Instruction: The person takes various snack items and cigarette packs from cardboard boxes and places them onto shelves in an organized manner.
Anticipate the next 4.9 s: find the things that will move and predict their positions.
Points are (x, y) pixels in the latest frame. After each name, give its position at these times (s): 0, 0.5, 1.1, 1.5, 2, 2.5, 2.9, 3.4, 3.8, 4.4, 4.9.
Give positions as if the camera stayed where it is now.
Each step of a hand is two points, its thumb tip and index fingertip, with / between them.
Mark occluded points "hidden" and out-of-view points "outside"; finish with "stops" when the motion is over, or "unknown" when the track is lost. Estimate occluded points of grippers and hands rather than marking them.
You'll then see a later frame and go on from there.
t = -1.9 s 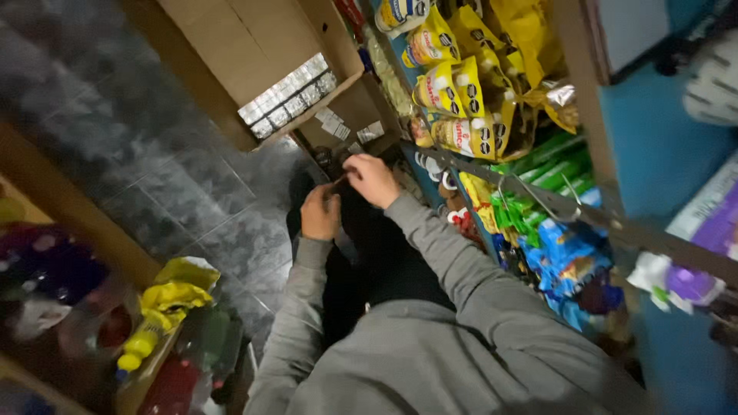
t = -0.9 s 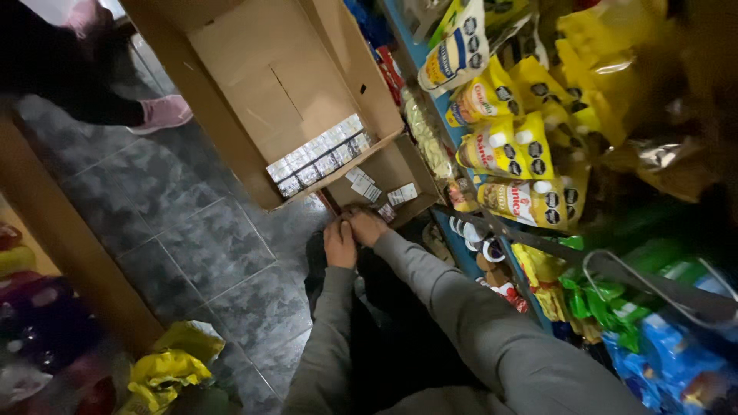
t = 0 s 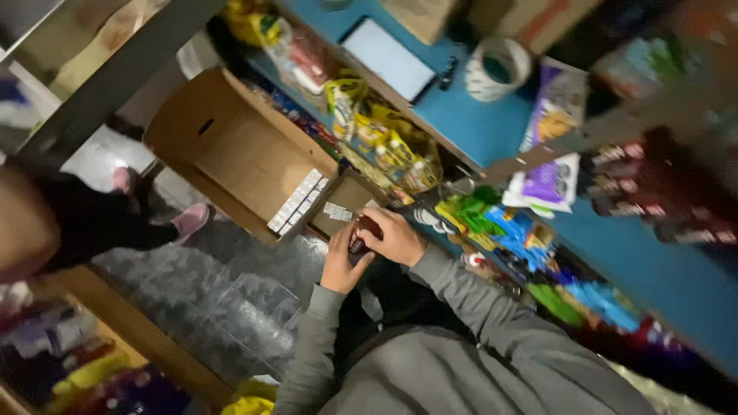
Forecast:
dark brown cookie roll with red label: (363, 234) (442, 244) (590, 280) (646, 275) (667, 240) (661, 224) (659, 222) (666, 219) (659, 217) (658, 215) (667, 221)
left hand: (372, 253)/(356, 220) (445, 267)/(437, 226) (586, 306)/(599, 262) (606, 282)/(634, 258) (630, 275)/(659, 253) (635, 270)/(665, 244) (635, 271)/(666, 245) (631, 270)/(664, 246) (620, 266)/(651, 247) (629, 271)/(648, 245) (631, 262)/(643, 230)
right hand: (361, 234)/(357, 211) (453, 243)/(456, 211) (577, 292)/(628, 266) (638, 284)/(687, 268) (650, 252)/(699, 236) (632, 244)/(672, 236) (633, 241)/(659, 235) (644, 235)/(676, 230) (632, 234)/(659, 231) (632, 231)/(664, 225) (637, 241)/(684, 233)

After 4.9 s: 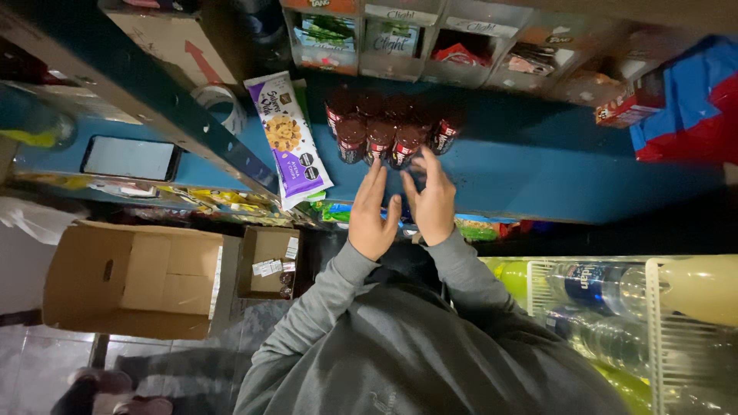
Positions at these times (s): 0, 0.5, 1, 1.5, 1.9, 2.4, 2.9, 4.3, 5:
dark brown cookie roll with red label: hidden hidden hidden hidden hidden hidden hidden (262, 288) (244, 296)
left hand: (395, 195)/(386, 167) (396, 196)/(382, 170) (382, 217)/(378, 192) (277, 270)/(284, 257) (265, 312)/(266, 306) (267, 311)/(266, 312) (261, 300)/(256, 298) (274, 317)/(260, 311) (248, 314)/(245, 305)
right hand: (405, 171)/(423, 147) (401, 172)/(419, 149) (381, 205)/(382, 203) (296, 266)/(300, 268) (260, 292)/(253, 286) (269, 293)/(263, 286) (269, 294)/(268, 295) (270, 290)/(259, 280) (238, 293)/(235, 278)

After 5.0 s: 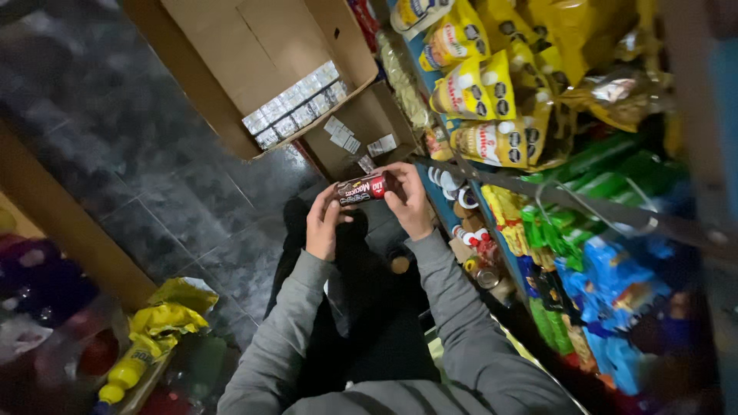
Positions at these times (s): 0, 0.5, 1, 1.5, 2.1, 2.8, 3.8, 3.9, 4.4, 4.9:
dark brown cookie roll with red label: (362, 188) (415, 236) (532, 325) (641, 401) outside outside outside outside outside outside
left hand: (337, 203)/(336, 183) (374, 248)/(370, 222) (461, 327)/(461, 281) (545, 393)/(554, 340) outside/(635, 409) outside outside outside outside outside
right hand: (381, 194)/(383, 164) (456, 236)/(456, 211) (599, 351)/(586, 295) outside/(717, 360) outside outside outside outside outside outside

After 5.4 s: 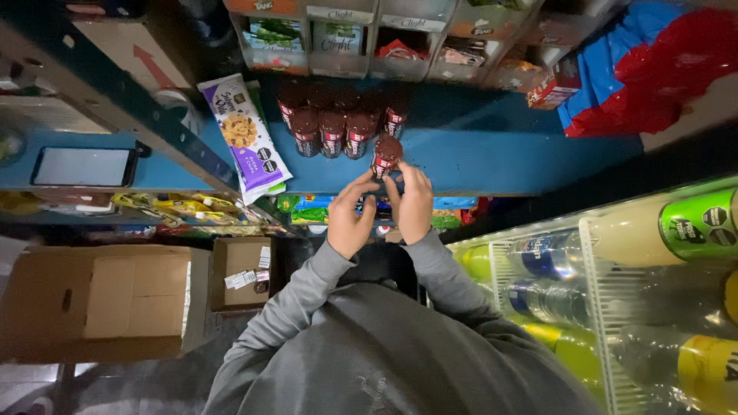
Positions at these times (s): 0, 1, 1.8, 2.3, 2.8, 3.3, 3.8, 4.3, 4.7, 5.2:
dark brown cookie roll with red label: (385, 156) (385, 137) (384, 135) (381, 138) (381, 138) (381, 138) (381, 138) (381, 138) hidden hidden
left hand: (369, 195)/(379, 184) (363, 181)/(381, 175) (371, 191)/(386, 183) (379, 213)/(385, 197) (353, 229)/(358, 212) (330, 248)/(337, 238) (267, 296)/(268, 285) (256, 328)/(254, 321) (266, 318)/(265, 316) (256, 301)/(252, 297)
right hand: (382, 177)/(395, 164) (383, 160)/(394, 148) (380, 161)/(392, 147) (375, 179)/(382, 171) (370, 177)/(378, 159) (345, 202)/(351, 206) (256, 273)/(262, 275) (235, 286)/(239, 286) (244, 288)/(244, 284) (260, 300)/(255, 295)

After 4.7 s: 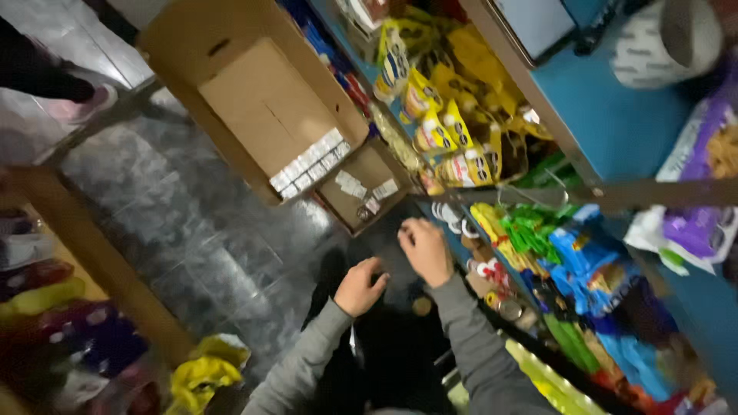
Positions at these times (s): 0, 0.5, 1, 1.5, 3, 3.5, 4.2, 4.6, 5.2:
dark brown cookie roll with red label: (363, 213) (363, 213) (363, 213) (361, 215) (357, 222) (350, 227) (356, 239) (384, 249) (473, 275)
left hand: (388, 275)/(385, 270) (366, 228)/(363, 220) (363, 222)/(356, 218) (365, 223)/(358, 216) (366, 228)/(348, 217) (362, 231)/(346, 220) (355, 235)/(346, 229) (373, 247)/(374, 227) (443, 273)/(456, 251)
right hand: (401, 231)/(402, 226) (371, 233)/(371, 223) (385, 214)/(380, 204) (375, 218)/(372, 215) (367, 215)/(358, 204) (363, 230)/(352, 220) (358, 247)/(360, 223) (380, 247)/(388, 224) (479, 282)/(495, 254)

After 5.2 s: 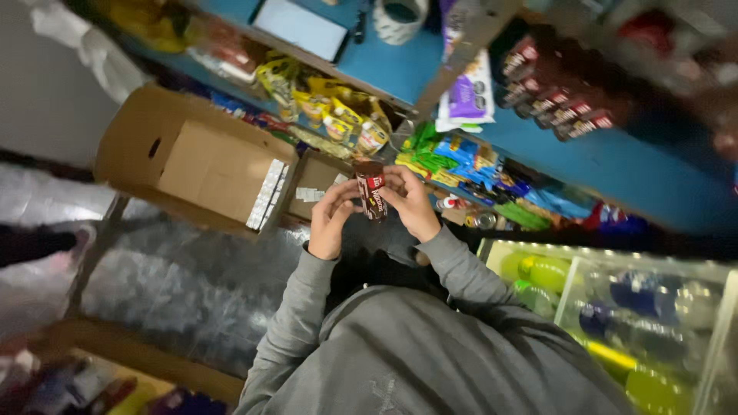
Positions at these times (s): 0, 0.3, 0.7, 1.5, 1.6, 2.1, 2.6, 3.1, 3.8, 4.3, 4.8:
dark brown cookie roll with red label: (371, 189) (415, 194) (457, 198) (564, 171) (572, 169) (606, 164) (615, 155) (609, 149) (607, 139) (607, 134) (610, 133)
left hand: (353, 199)/(357, 181) (396, 207)/(402, 187) (439, 213)/(447, 190) (537, 196)/(557, 162) (546, 196)/(567, 160) (584, 195)/(601, 159) (592, 191)/(606, 162) (583, 192)/(596, 167) (580, 185)/(596, 158) (581, 179)/(597, 153) (587, 175)/(604, 152)
right hand: (377, 191)/(381, 169) (417, 202)/(429, 177) (460, 205)/(473, 186) (563, 184)/(578, 167) (571, 182)/(586, 165) (596, 179)/(615, 163) (605, 172)/(622, 157) (596, 169)/(616, 154) (587, 159)/(612, 144) (584, 155)/(608, 142) (580, 153)/(608, 141)

